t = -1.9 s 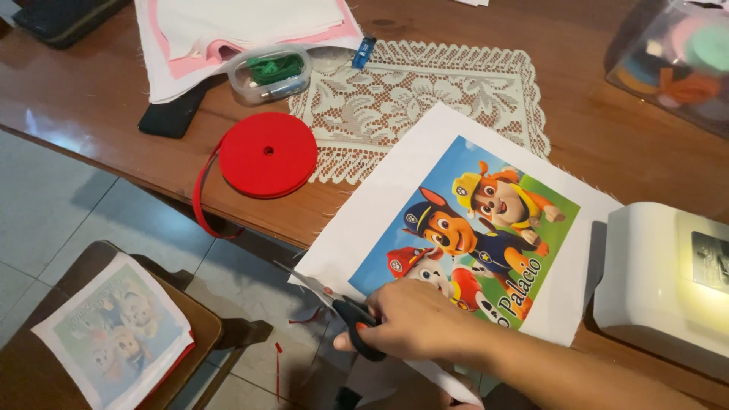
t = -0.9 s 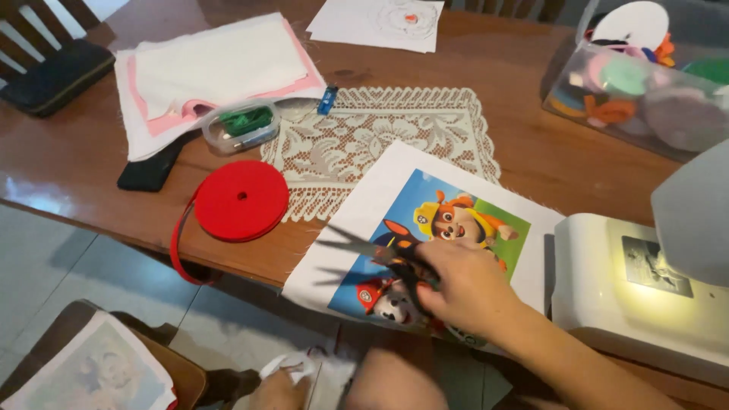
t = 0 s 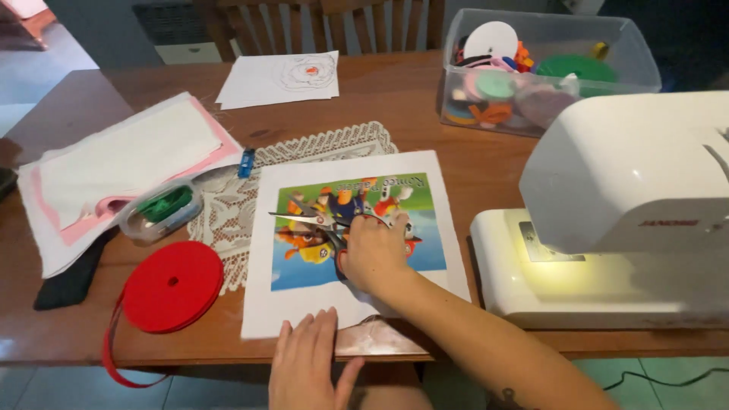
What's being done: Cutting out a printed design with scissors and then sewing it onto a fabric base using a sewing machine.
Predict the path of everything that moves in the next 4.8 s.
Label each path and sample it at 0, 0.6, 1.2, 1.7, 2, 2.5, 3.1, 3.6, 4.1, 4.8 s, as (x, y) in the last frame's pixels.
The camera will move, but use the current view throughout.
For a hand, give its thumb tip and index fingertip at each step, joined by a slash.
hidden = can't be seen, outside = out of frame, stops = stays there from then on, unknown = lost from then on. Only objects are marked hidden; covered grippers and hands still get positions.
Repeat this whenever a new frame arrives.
black-handled scissors: (328, 225) (332, 223) outside outside outside outside outside outside outside outside
white fabric with bright Paw Patrol print: (354, 237) (346, 231) (357, 238) (363, 246) (364, 246) (364, 246) (364, 248) (366, 254) (368, 259) (369, 265)
left hand: (360, 356)/(332, 311) (351, 366)/(342, 334) (341, 368)/(352, 375) (377, 386)/(382, 393) (381, 392)/(385, 402) (382, 395)/(383, 409) (386, 398)/outside (396, 405)/outside outside outside
right hand: (343, 247)/(362, 234) (351, 257)/(371, 234) outside outside outside outside outside outside outside outside

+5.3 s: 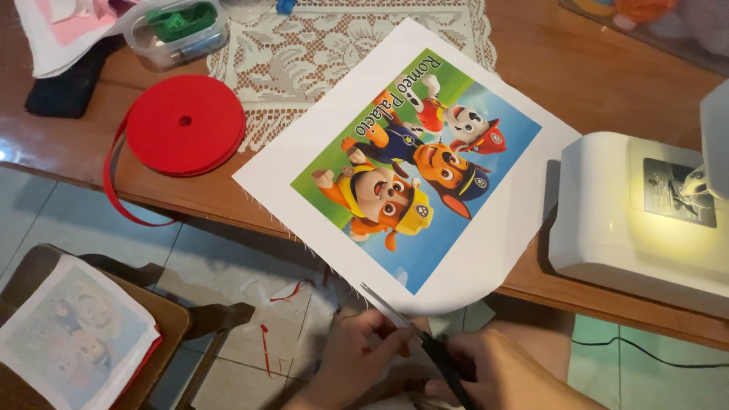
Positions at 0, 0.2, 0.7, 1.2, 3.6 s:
black-handled scissors: (424, 337) (422, 335) (416, 331) (410, 327) (374, 313)
white fabric with bright Paw Patrol print: (416, 170) (416, 171) (416, 177) (419, 180) (439, 193)
left hand: (411, 331)/(405, 343) (411, 331)/(404, 345) (406, 339)/(404, 346) (410, 343)/(421, 341) (589, 347)/(590, 334)
right hand: (423, 392)/(436, 385) (423, 387)/(440, 387) (420, 382)/(445, 381) (418, 377)/(429, 374) (384, 360)/(408, 351)

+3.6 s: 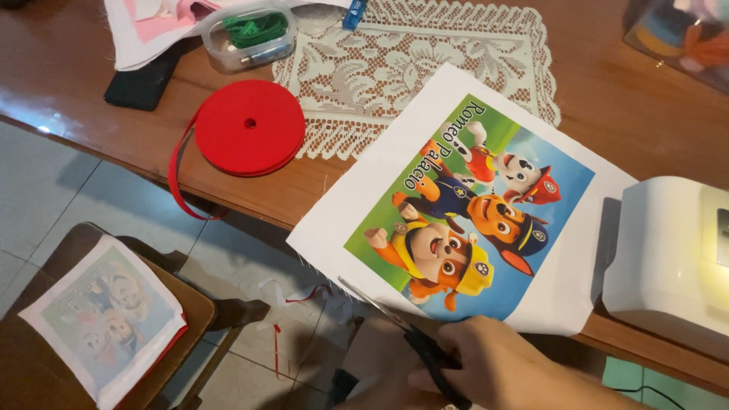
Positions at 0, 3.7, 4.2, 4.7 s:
black-handled scissors: (408, 330) (326, 286) (324, 288) (365, 262)
right hand: (416, 380)/(439, 374) (327, 326)/(382, 321) (326, 326)/(388, 315) (380, 301)/(416, 282)

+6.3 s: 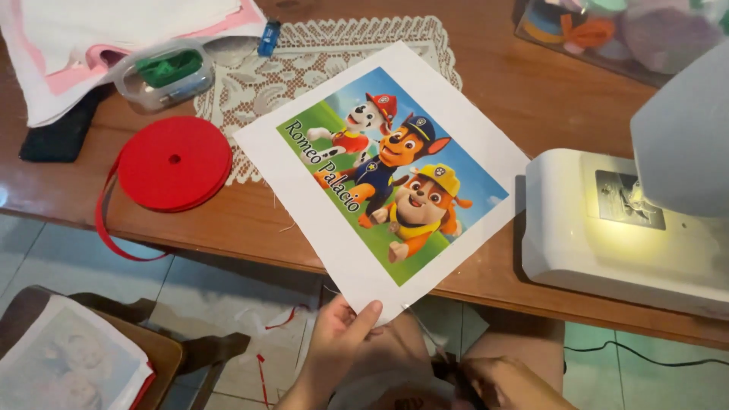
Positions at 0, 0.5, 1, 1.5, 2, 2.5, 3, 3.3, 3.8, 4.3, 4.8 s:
black-handled scissors: (444, 358) (416, 354) (419, 354) (425, 358) (423, 355) stops
white fabric with bright Paw Patrol print: (390, 173) (390, 175) (391, 174) (391, 174) (391, 180) (395, 189) (396, 194) (396, 194) (400, 204) (400, 211) (400, 216)
left hand: (379, 306)/(382, 293) (382, 311)/(387, 297) (387, 314)/(394, 303) (390, 318)/(395, 316) (394, 326)/(399, 323) (403, 340)/(407, 345) (402, 342)/(408, 343) (406, 347)/(404, 351) (414, 358)/(408, 358) (422, 364)/(426, 347) (421, 363)/(428, 344)
right hand: (453, 403)/(464, 400) (413, 400)/(425, 403) (417, 401)/(424, 395) (415, 407)/(409, 389) (422, 405)/(414, 384) (421, 401)/(416, 387) (422, 402)/(433, 395) (424, 403)/(426, 401) (426, 403)/(457, 406) (429, 402)/(459, 408) (426, 397)/(469, 401)

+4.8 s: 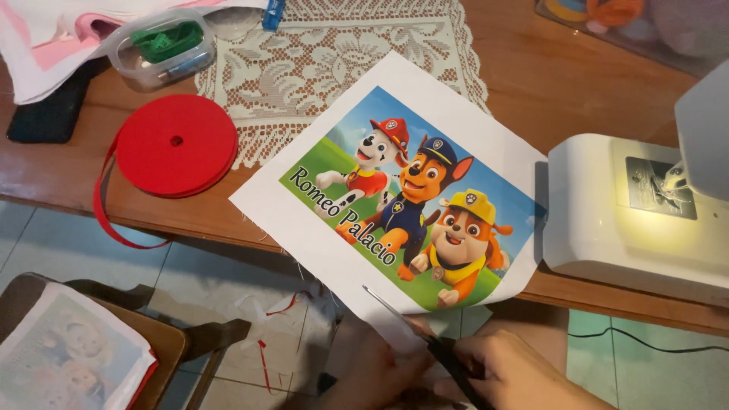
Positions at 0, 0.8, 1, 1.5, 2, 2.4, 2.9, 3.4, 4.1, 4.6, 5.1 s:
black-handled scissors: (429, 339) (423, 339) (423, 339) (421, 338) (414, 334) (409, 332) (401, 330) (403, 332) (390, 327) (388, 327) (381, 324)
white fabric with bright Paw Patrol print: (409, 202) (405, 207) (406, 207) (408, 212) (412, 213) (415, 215) (411, 217) (413, 219) (412, 220) (414, 223) (416, 225)
left hand: (431, 352)/(438, 333) (403, 331)/(409, 336) (406, 332)/(407, 337) (410, 336)/(424, 322) (415, 339)/(423, 329) (417, 346)/(424, 335) (420, 342)/(427, 325) (365, 321)/(364, 331) (371, 318)/(385, 309) (374, 319)/(386, 303) (376, 322)/(390, 307)
right hand: (435, 385)/(480, 389) (431, 388)/(464, 386) (430, 389)/(473, 383) (428, 384)/(471, 379) (425, 380)/(452, 379) (422, 379)/(441, 378) (415, 378)/(445, 371) (415, 379)/(448, 373) (404, 377)/(440, 366) (403, 372)/(434, 363) (397, 371)/(423, 360)

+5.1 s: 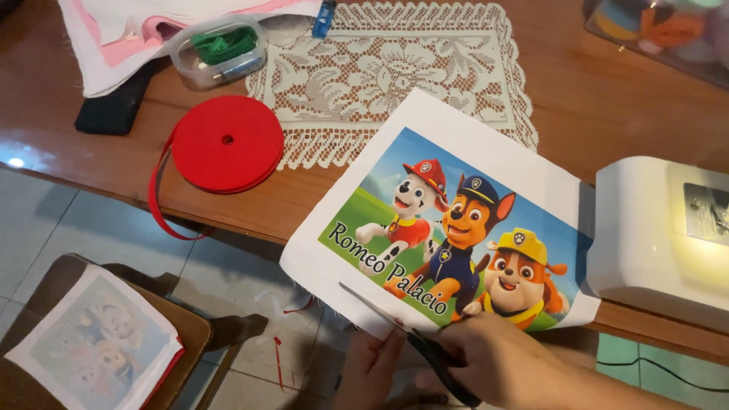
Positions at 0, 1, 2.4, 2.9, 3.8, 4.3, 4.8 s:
black-handled scissors: (410, 333) (400, 328) (371, 310) (365, 305) (348, 297) (335, 296) (365, 277)
wider white fabric strip: hidden (367, 320) (340, 307) (330, 302) (325, 299) (342, 314) (354, 325)
left hand: (404, 329)/(418, 316) (409, 335)/(419, 323) (406, 349)/(416, 342) (401, 347)/(409, 319) (408, 349)/(406, 319) unknown
right hand: (424, 381)/(452, 373) (411, 371)/(452, 367) (386, 354)/(430, 343) (376, 350)/(424, 341) (359, 341)/(409, 327) (351, 338)/(394, 325) (386, 303)/(414, 290)

